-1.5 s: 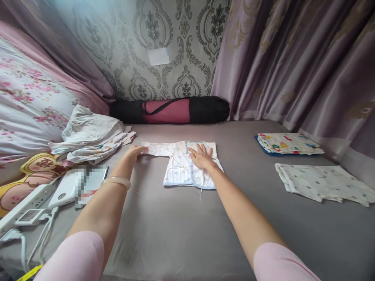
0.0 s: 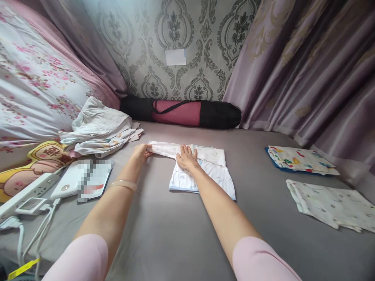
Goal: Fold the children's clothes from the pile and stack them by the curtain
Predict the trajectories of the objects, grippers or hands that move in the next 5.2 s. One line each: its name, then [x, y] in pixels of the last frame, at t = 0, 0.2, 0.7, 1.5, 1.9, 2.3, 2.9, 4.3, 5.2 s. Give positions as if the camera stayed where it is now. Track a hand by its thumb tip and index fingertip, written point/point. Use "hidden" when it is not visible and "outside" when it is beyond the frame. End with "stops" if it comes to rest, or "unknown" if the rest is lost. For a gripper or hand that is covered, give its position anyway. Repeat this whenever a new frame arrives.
left hand: [153, 147]/[149, 144] [153, 146]/[150, 143] [173, 136]/[171, 136] [192, 151]/[196, 149] [185, 158]/[189, 156] [185, 160]/[189, 157] [185, 160]/[190, 157] [188, 160]/[189, 154] [185, 161]/[189, 158]
right hand: [178, 153]/[181, 146] [178, 154]/[181, 147] [203, 148]/[199, 145] [205, 152]/[207, 147] [213, 154]/[207, 149] [214, 158]/[209, 156] [183, 139]/[184, 142] [191, 156]/[190, 149] [210, 157]/[213, 150]

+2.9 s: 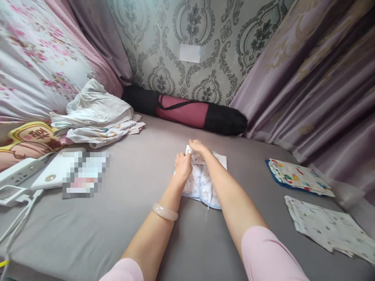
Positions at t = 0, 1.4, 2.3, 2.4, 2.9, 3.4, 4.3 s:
right hand: [187, 140]/[187, 143] [192, 159]/[192, 151] [212, 162]/[215, 156] [211, 162]/[213, 155] [196, 159]/[196, 152] [184, 154]/[185, 148] [232, 202]/[230, 192]

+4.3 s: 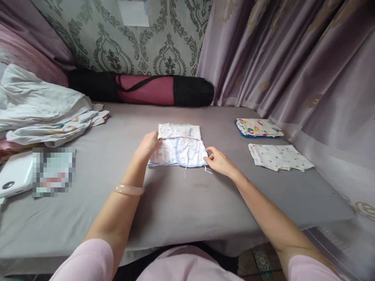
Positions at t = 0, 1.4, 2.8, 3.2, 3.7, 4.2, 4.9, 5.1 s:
left hand: [161, 139]/[159, 137] [151, 160]/[160, 157] [159, 141]/[159, 142] [158, 139]/[159, 139] [156, 139]/[152, 137] [177, 148]/[176, 141] [172, 148]/[162, 140] [167, 145]/[161, 140]
right hand: [205, 158]/[204, 152] [209, 161]/[196, 161] [205, 143]/[200, 141] [203, 139]/[200, 139] [205, 140]/[206, 140] [178, 150]/[177, 142] [196, 148]/[196, 140] [202, 145]/[203, 138]

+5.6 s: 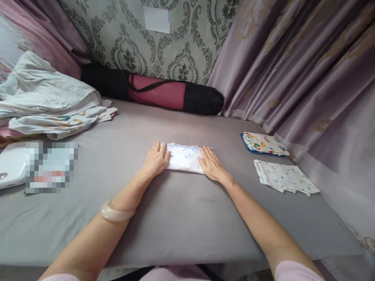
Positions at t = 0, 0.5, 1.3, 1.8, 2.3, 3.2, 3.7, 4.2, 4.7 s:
left hand: [169, 152]/[165, 145] [172, 152]/[172, 143] [152, 145]/[158, 139] [149, 145]/[155, 138] [154, 140]/[158, 137] [180, 152]/[179, 143] [174, 151]/[169, 142] [167, 146]/[167, 144] [169, 145]/[168, 144]
right hand: [199, 159]/[201, 150] [187, 157]/[187, 146] [172, 160]/[173, 149] [165, 156]/[166, 147] [157, 157]/[159, 146] [189, 156]/[191, 146] [198, 153]/[202, 146] [207, 151]/[209, 147] [205, 151]/[206, 148]

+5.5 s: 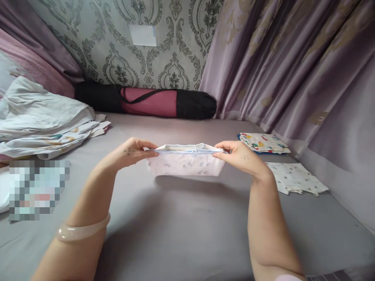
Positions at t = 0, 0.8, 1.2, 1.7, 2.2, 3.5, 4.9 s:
left hand: [158, 154]/[160, 152] [159, 157]/[161, 159] [151, 156]/[156, 157] [175, 159]/[177, 152] [175, 159]/[171, 151] [161, 158]/[163, 153] [145, 154]/[152, 148]
right hand: [215, 154]/[212, 154] [208, 159]/[204, 159] [207, 160]/[205, 164] [179, 161]/[177, 151] [185, 159]/[186, 150] [191, 159]/[193, 150] [160, 157]/[163, 148]

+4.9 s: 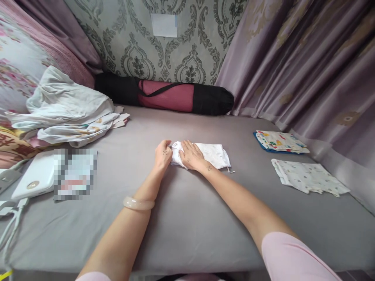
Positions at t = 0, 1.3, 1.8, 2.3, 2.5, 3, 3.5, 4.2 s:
white baby shirt with blue trim: [199, 156] [195, 156] [193, 156] [212, 155] [253, 154] [311, 169] [308, 175] [297, 175]
left hand: [167, 147]/[172, 142] [178, 150]/[172, 154] [179, 151]/[173, 153] [204, 146]/[195, 142] [250, 149]/[237, 138] [305, 168]/[294, 161] [298, 177]/[292, 170] [303, 188]/[303, 181]
right hand: [180, 151]/[182, 142] [229, 151]/[229, 152] [219, 159]/[218, 150] [235, 159]/[230, 148] [282, 155]/[276, 143] [351, 173]/[341, 166] [353, 183]/[338, 173] [323, 165]/[322, 164]

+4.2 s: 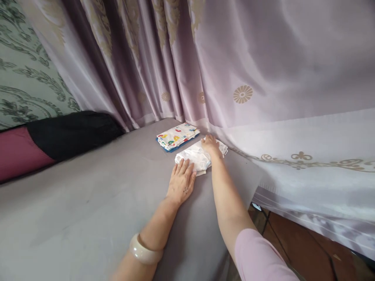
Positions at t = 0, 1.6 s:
left hand: [194, 173]/[194, 165] [98, 243]/[98, 219]
right hand: [204, 139]/[206, 137] [176, 163]/[180, 152]

